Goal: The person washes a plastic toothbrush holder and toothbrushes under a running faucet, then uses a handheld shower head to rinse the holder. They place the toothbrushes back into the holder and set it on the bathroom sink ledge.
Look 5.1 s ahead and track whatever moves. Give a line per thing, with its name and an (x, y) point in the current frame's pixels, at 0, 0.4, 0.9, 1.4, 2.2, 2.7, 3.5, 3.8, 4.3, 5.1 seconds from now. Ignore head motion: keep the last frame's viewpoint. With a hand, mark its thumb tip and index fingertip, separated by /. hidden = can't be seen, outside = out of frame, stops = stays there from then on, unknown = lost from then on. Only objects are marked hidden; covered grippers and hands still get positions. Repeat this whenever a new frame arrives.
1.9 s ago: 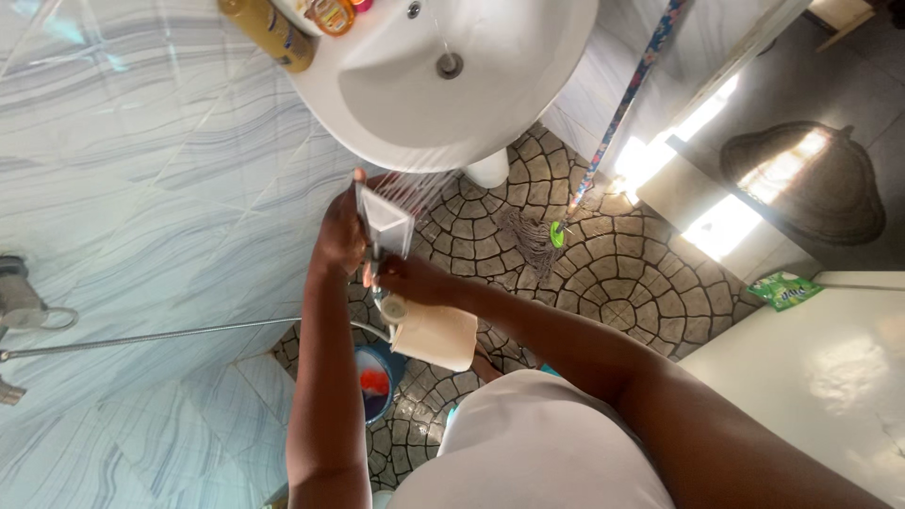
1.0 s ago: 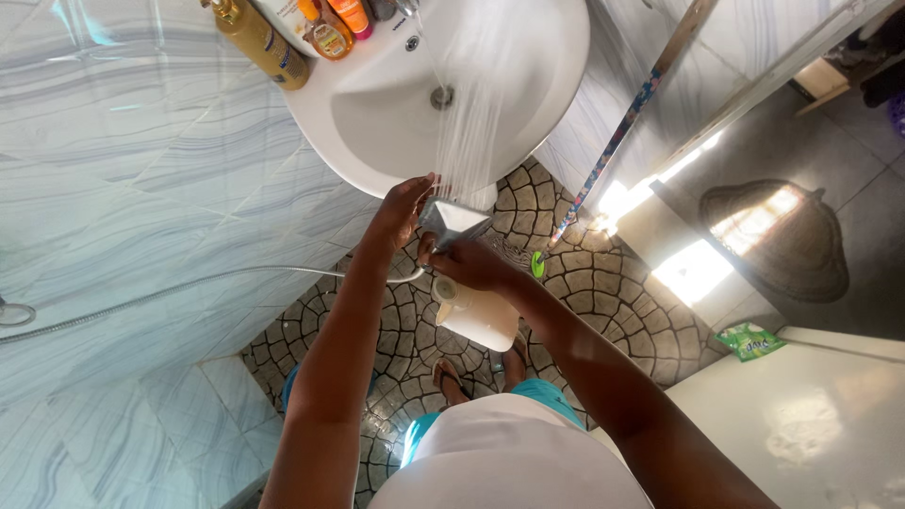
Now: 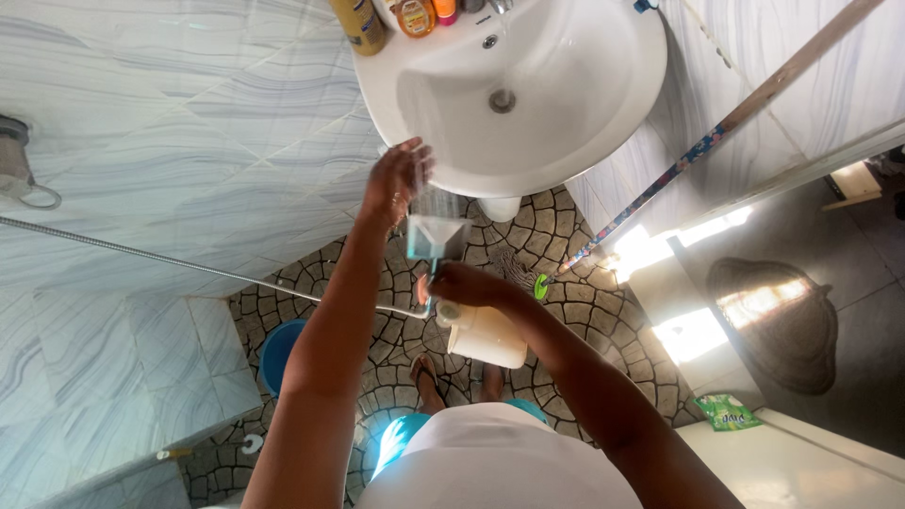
square chrome handheld shower head: (437, 238) (459, 236) (490, 215) (499, 201) (487, 153) (468, 131) (395, 65) (388, 70) (504, 62) (611, 61)
cream plastic toothbrush holder: (485, 334) (496, 317) (472, 314) (466, 304) (495, 91) (502, 86) (447, 78) (437, 65) (530, 106) (533, 91)
left hand: (407, 152)/(418, 147) (450, 180)/(470, 184) (480, 171)/(493, 179) (454, 188)/(474, 217) (454, 206)/(459, 196) (449, 179)/(448, 179) (370, 101)/(369, 101) (365, 100)/(362, 86) (461, 95)/(463, 76) (568, 109)/(564, 95)
right hand: (426, 286)/(427, 287) (445, 270)/(443, 265) (442, 251)/(439, 251) (445, 242)/(444, 233) (533, 33)/(529, 68) (525, 107)/(509, 96) (438, 73)/(434, 58) (431, 53)/(427, 41) (516, 9)/(550, 32) (548, 57)/(547, 43)

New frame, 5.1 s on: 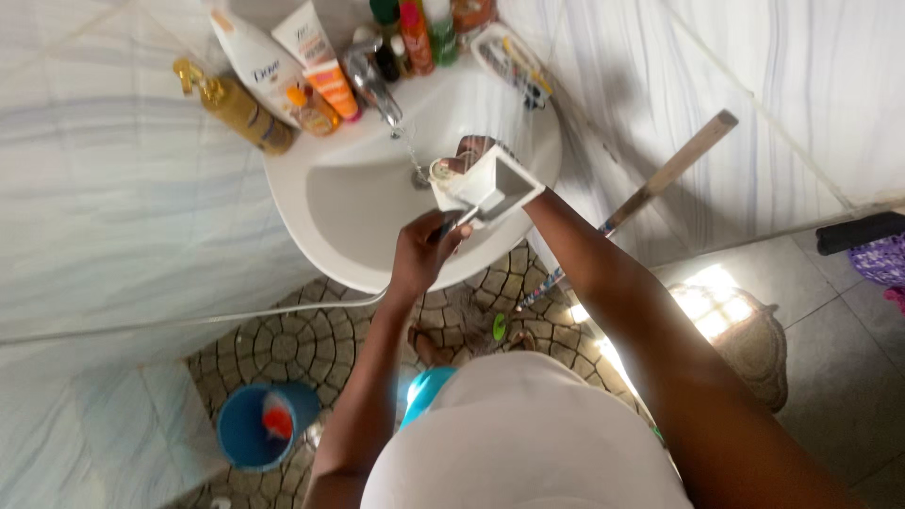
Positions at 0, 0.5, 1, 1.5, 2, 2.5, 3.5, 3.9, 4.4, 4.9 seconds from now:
square chrome handheld shower head: (499, 185) (449, 191) (480, 144) (577, 151) (574, 149) (631, 155) (577, 161) (594, 151) (591, 161) (593, 172)
bunch of toothbrushes: (516, 66) (516, 66) (516, 66) (516, 66) (516, 66) (555, 69) (510, 122) (510, 130) (522, 75) (522, 107)
white soap dish with orange soap: (508, 59) (508, 59) (508, 59) (508, 59) (508, 59) (508, 59) (508, 59) (508, 59) (508, 59) (549, 71)
left hand: (467, 233)/(464, 216) (432, 229)/(429, 227) (466, 187)/(468, 183) (496, 146)/(506, 147) (528, 51)/(539, 74) (537, 94)/(562, 53) (526, 102)/(534, 105) (519, 94)/(529, 110) (526, 93)/(522, 76) (548, 109)/(532, 91)
right hand: (458, 156)/(456, 142) (453, 214)/(455, 194) (501, 173)/(476, 186) (537, 177)/(537, 178) (550, 195)/(546, 192) (585, 191)/(584, 190) (542, 203)/(549, 204) (557, 198)/(565, 199) (554, 207)/(564, 208) (560, 214)/(567, 217)

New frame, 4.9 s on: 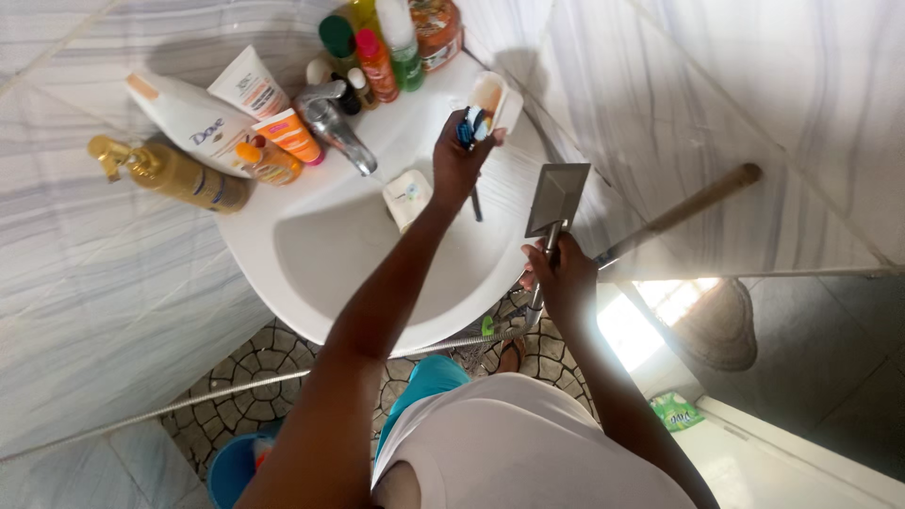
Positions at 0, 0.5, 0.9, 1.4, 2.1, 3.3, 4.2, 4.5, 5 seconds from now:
square chrome handheld shower head: (557, 199) (548, 205) (562, 189) (515, 210) (508, 216) (417, 216) (473, 213) (439, 225) (469, 213)
bunch of toothbrushes: (472, 144) (422, 179) (433, 184) (467, 150) (464, 116) (373, 263) (364, 262) (397, 236) (378, 234)
white soap dish with orange soap: (493, 105) (452, 112) (459, 120) (475, 85) (484, 69) (439, 103) stops
left hand: (501, 137)/(482, 118) (432, 119)/(442, 146) (429, 124)/(434, 155) (461, 98)/(456, 109) (486, 115)/(484, 100) (412, 206)/(415, 199) (400, 204)/(401, 204) (417, 187)/(429, 185) (414, 217)/(406, 177)
right hand: (529, 247)/(537, 247) (523, 254)/(531, 250) (530, 239)/(539, 238) (504, 262)/(515, 266) (494, 267)/(507, 269) (415, 280)/(438, 274) (462, 272)/(477, 268) (443, 284)/(459, 278) (472, 269)/(486, 267)

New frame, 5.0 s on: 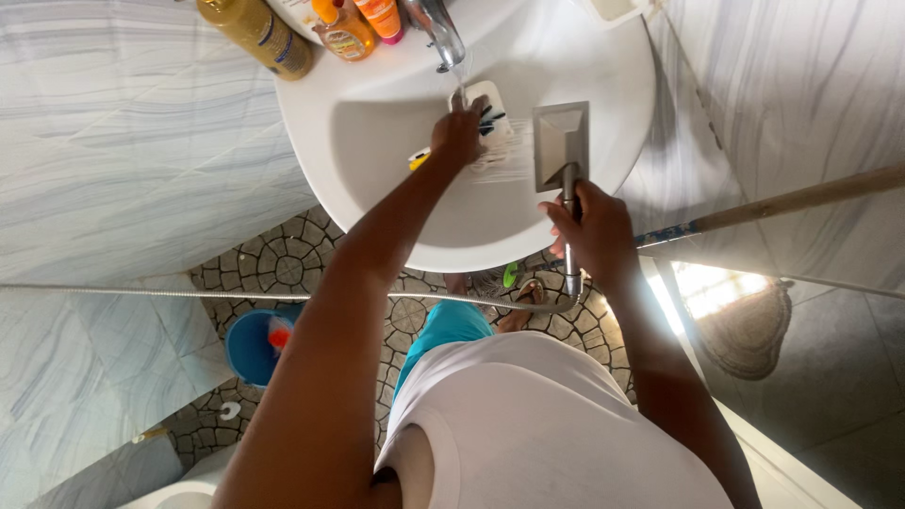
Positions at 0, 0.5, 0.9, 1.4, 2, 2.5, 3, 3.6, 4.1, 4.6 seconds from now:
square chrome handheld shower head: (561, 146) (577, 121) (594, 127) (548, 133) (500, 120) (516, 99) (541, 76) (555, 96) (439, 196) (627, 161)
cream plastic toothbrush holder: (484, 113) (458, 124) (444, 125) (450, 105) (458, 119) (447, 133) outside (448, 33) (337, 150) (387, 171)
bunch of toothbrushes: (455, 141) (414, 137) (420, 193) (459, 184) (447, 188) (418, 193) (399, 79) (383, 98) (379, 221) (414, 249)
left hand: (481, 142)/(485, 96) (432, 118)/(427, 123) (424, 133)/(424, 131) (454, 125)/(453, 125) (446, 130)/(444, 123) (417, 125)/(425, 128) outside (412, 3)/outside (340, 167)/(345, 165) (382, 186)/(387, 180)
right hand: (544, 208)/(557, 211) (548, 187)/(563, 189) (559, 195)/(571, 197) (533, 210)/(559, 214) (491, 191)/(515, 193) (498, 167)/(521, 172) (504, 153)/(522, 153) (524, 167)/(546, 171) (451, 258)/(467, 251) (586, 217)/(602, 217)

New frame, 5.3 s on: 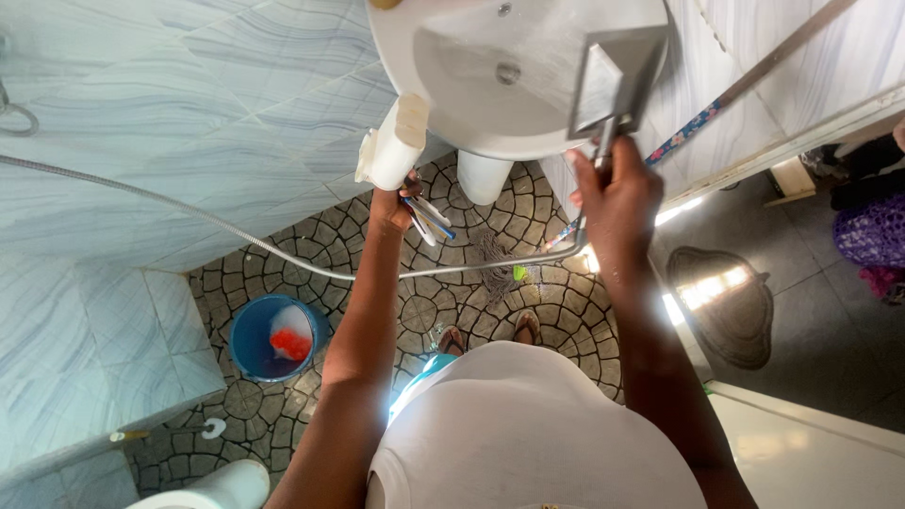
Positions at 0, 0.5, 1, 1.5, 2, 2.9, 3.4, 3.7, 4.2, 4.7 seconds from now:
square chrome handheld shower head: (615, 82) (638, 102) (610, 107) (609, 82) (409, 68) (109, 112) (60, 142) (109, 171) (332, 214) (394, 284)
cream plastic toothbrush holder: (393, 143) (464, 127) (478, 164) (406, 152) (326, 163) (205, 237) (126, 276) (154, 293) (336, 301) (355, 317)
bunch of toothbrushes: (426, 216) (469, 206) (433, 196) (413, 227) (354, 242) (188, 289) (75, 327) (95, 332) (282, 315) (307, 333)
left hand: (401, 161)/(402, 161) (443, 143)/(447, 142) (447, 170)/(443, 146) (386, 165)/(391, 163) (304, 181)/(313, 178) (158, 215)/(179, 209) (86, 250)/(105, 238) (121, 268)/(139, 256) (325, 286)/(329, 268) (330, 303)/(334, 292)
right hand: (575, 151)/(590, 146) (598, 173)/(608, 162) (581, 169)/(587, 160) (564, 146)/(575, 149) (412, 138)/(419, 137) (128, 156)/(139, 162) (54, 68)/(74, 92) (117, 186)/(122, 175) (307, 235)/(316, 226) (382, 300)/(392, 288)

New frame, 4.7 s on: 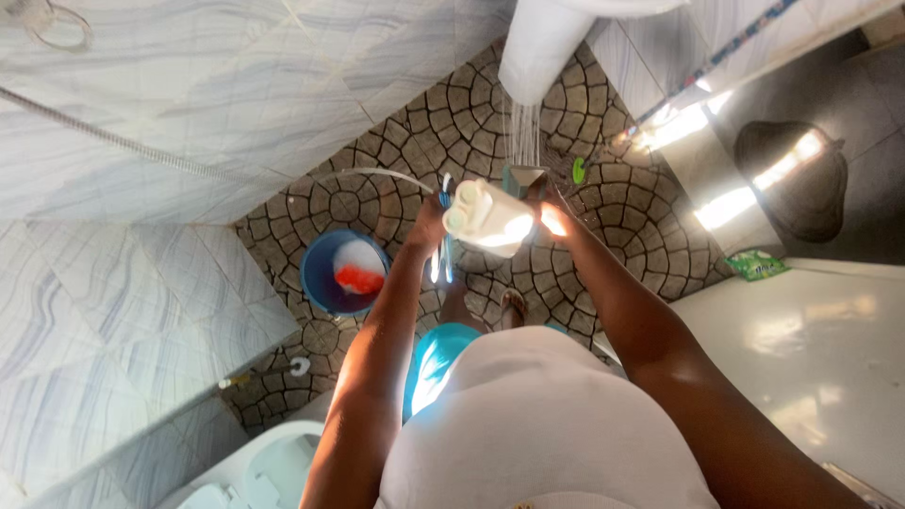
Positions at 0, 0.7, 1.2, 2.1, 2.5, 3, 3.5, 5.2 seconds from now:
square chrome handheld shower head: (525, 181) (556, 214) (595, 179) (519, 186) (531, 177) (553, 167) (572, 214) outside
cream plastic toothbrush holder: (489, 218) (473, 225) (450, 229) (424, 211) (418, 212) (422, 217) (419, 226) (135, 197)
bunch of toothbrushes: (444, 238) (445, 275) (421, 277) (403, 268) (396, 270) (398, 272) (397, 283) (86, 218)
left hand: (464, 205)/(464, 194) (445, 221)/(445, 220) (423, 224)/(422, 228) (398, 214)/(395, 218) (392, 216)/(388, 217) (393, 219)/(388, 223) (392, 229)/(389, 234) (108, 189)/(98, 187)
right hand: (515, 198)/(521, 186) (544, 235)/(549, 213) (569, 195)/(577, 175) (506, 212)/(516, 190) (516, 201)/(523, 174) (526, 205)/(547, 147) (544, 231)/(565, 201) outside

